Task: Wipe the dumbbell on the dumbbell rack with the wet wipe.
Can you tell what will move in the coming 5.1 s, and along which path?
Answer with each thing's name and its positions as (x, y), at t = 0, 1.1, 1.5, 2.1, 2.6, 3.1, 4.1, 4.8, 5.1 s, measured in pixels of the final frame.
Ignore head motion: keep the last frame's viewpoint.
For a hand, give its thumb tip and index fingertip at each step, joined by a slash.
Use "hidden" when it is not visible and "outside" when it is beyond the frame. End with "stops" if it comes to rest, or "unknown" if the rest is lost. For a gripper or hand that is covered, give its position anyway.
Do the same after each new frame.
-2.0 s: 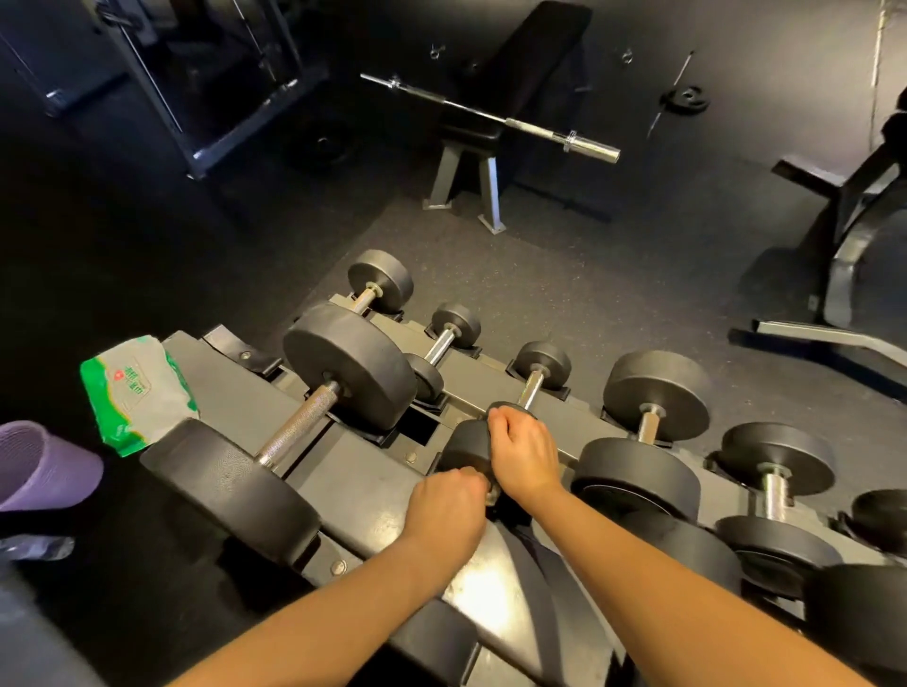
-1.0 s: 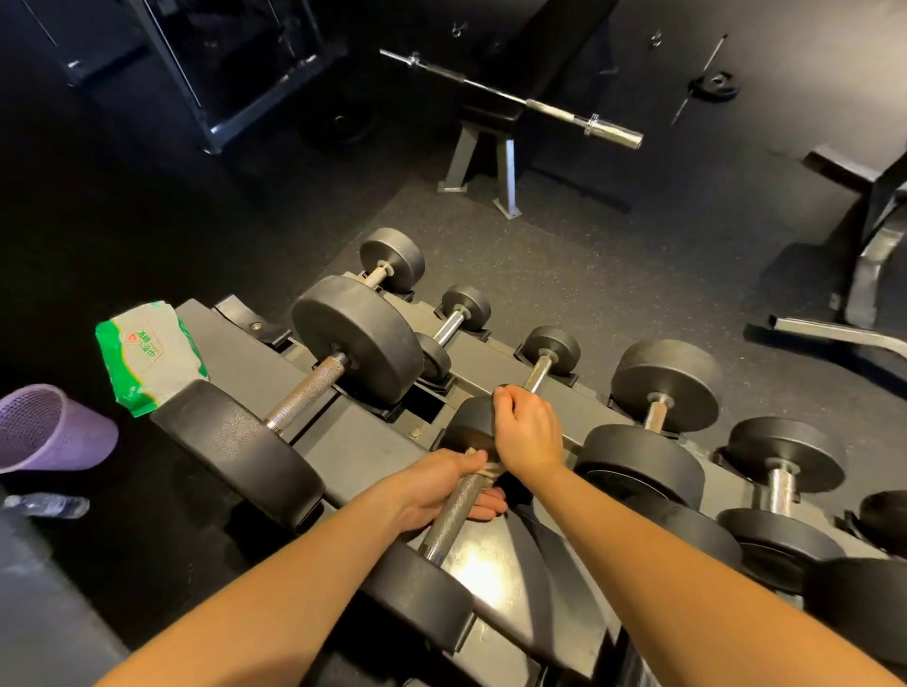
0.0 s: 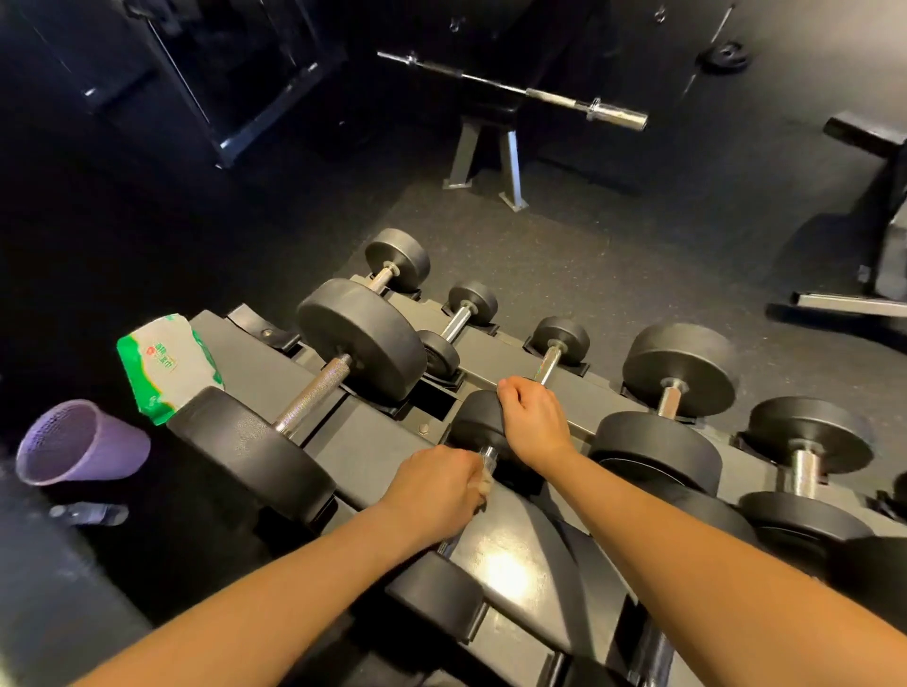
crumpled dirty wet wipe: (483, 486) (494, 475) (487, 487) (454, 498) (423, 509) (375, 483) (258, 418) hidden hidden
left hand: (480, 478)/(467, 487) (461, 524)/(428, 497) (457, 591)/(418, 514) (460, 584)/(398, 497) (458, 586)/(394, 501) (459, 595)/(410, 516) (255, 421)/(274, 409) (228, 377)/(241, 387) (225, 376)/(240, 390)
right hand: (504, 378)/(502, 410) (513, 486)/(499, 483) (495, 498)/(477, 503) (446, 520)/(435, 520) (446, 517)/(434, 500) (447, 534)/(445, 541) (246, 426)/(252, 412) (272, 421)/(275, 428) (269, 403)/(285, 408)

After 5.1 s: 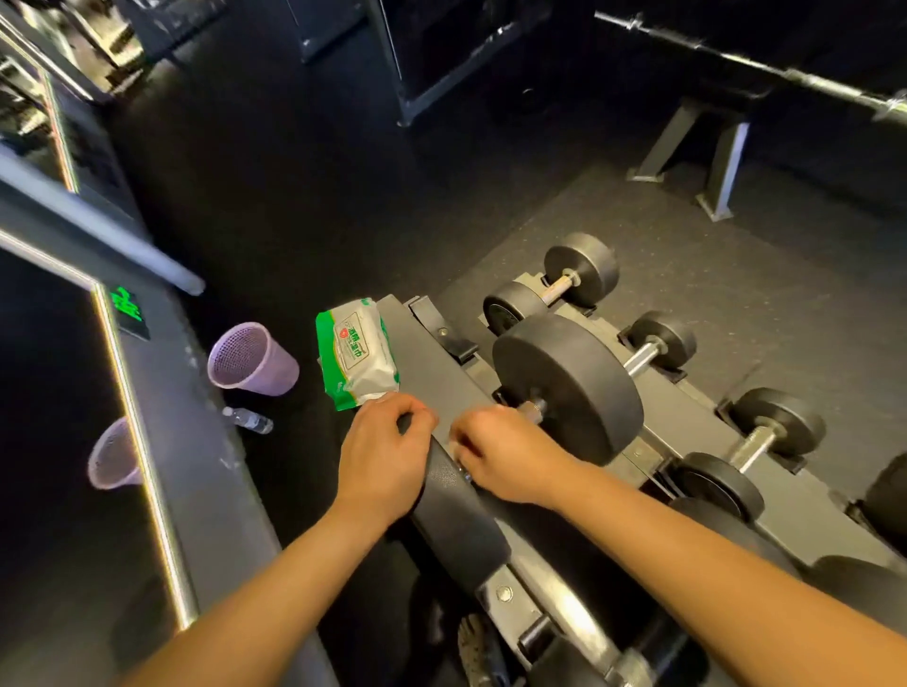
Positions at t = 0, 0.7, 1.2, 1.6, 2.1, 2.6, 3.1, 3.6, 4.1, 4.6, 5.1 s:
crumpled dirty wet wipe: hidden (478, 429) (508, 444) (515, 454) (472, 448) hidden hidden hidden (531, 435) (523, 445) (504, 398)
left hand: (425, 406)/(434, 423) (422, 408)/(436, 419) (421, 407)/(432, 421) (421, 408)/(431, 420) (420, 406)/(430, 422) (421, 406)/(432, 417) (421, 408)/(434, 418) (423, 407)/(434, 418) (421, 406)/(431, 422) (422, 407)/(431, 425) (513, 394)/(513, 395)
right hand: (457, 442)/(469, 450) (478, 418)/(486, 433) (498, 444)/(511, 455) (515, 467)/(519, 462) (480, 444)/(480, 442) (465, 440)/(467, 454) (465, 446)/(469, 451) (501, 427)/(505, 426) (537, 429)/(532, 427) (518, 444)/(511, 422) (520, 420)/(507, 397)

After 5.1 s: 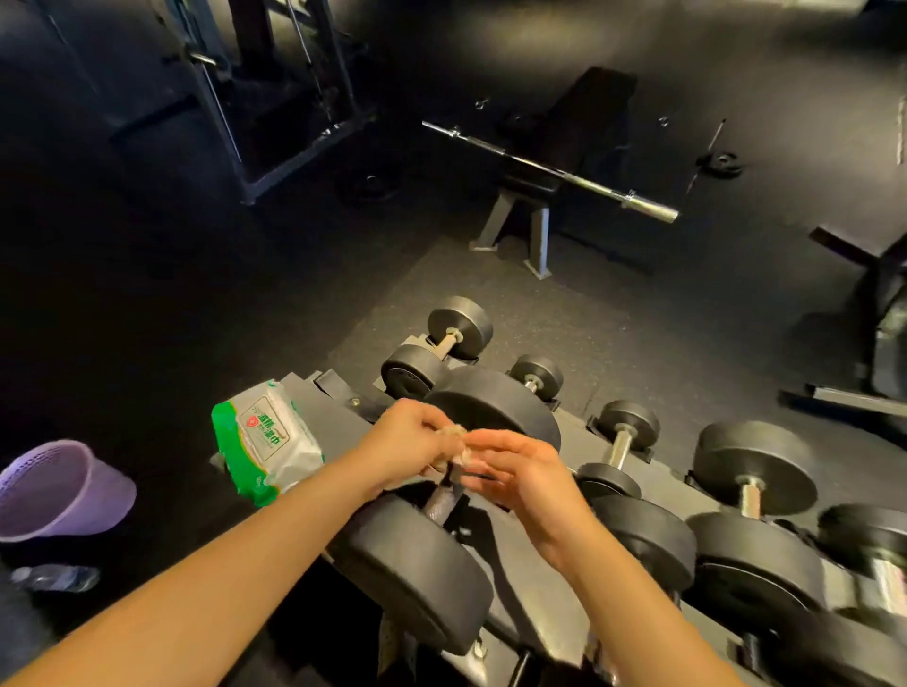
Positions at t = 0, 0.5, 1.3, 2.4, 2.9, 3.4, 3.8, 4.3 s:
crumpled dirty wet wipe: (456, 446) hidden hidden (458, 482) (450, 477) (476, 487) (472, 483) (466, 460)
left hand: (460, 442)/(460, 443) (461, 452)/(477, 467) (465, 459)/(483, 471) (454, 468)/(466, 487) (458, 476)/(441, 481) (473, 477)/(481, 487) (465, 470)/(493, 474) (461, 444)/(462, 456)
right hand: (479, 461)/(462, 444) (521, 382)/(508, 393) stops

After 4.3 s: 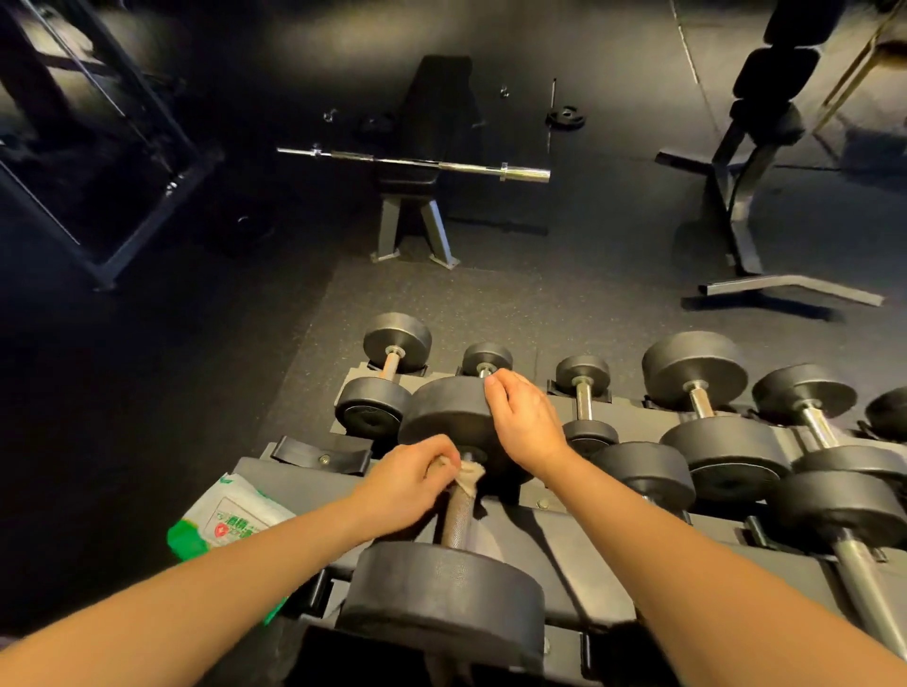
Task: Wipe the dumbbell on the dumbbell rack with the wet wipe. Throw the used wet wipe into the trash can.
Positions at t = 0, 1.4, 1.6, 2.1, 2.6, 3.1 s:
crumpled dirty wet wipe: (468, 475) (164, 609) outside outside outside outside
left hand: (456, 461)/(462, 472) (173, 636)/(153, 613) outside outside outside outside
right hand: (489, 377)/(484, 398) (166, 624)/(170, 600) outside outside outside outside

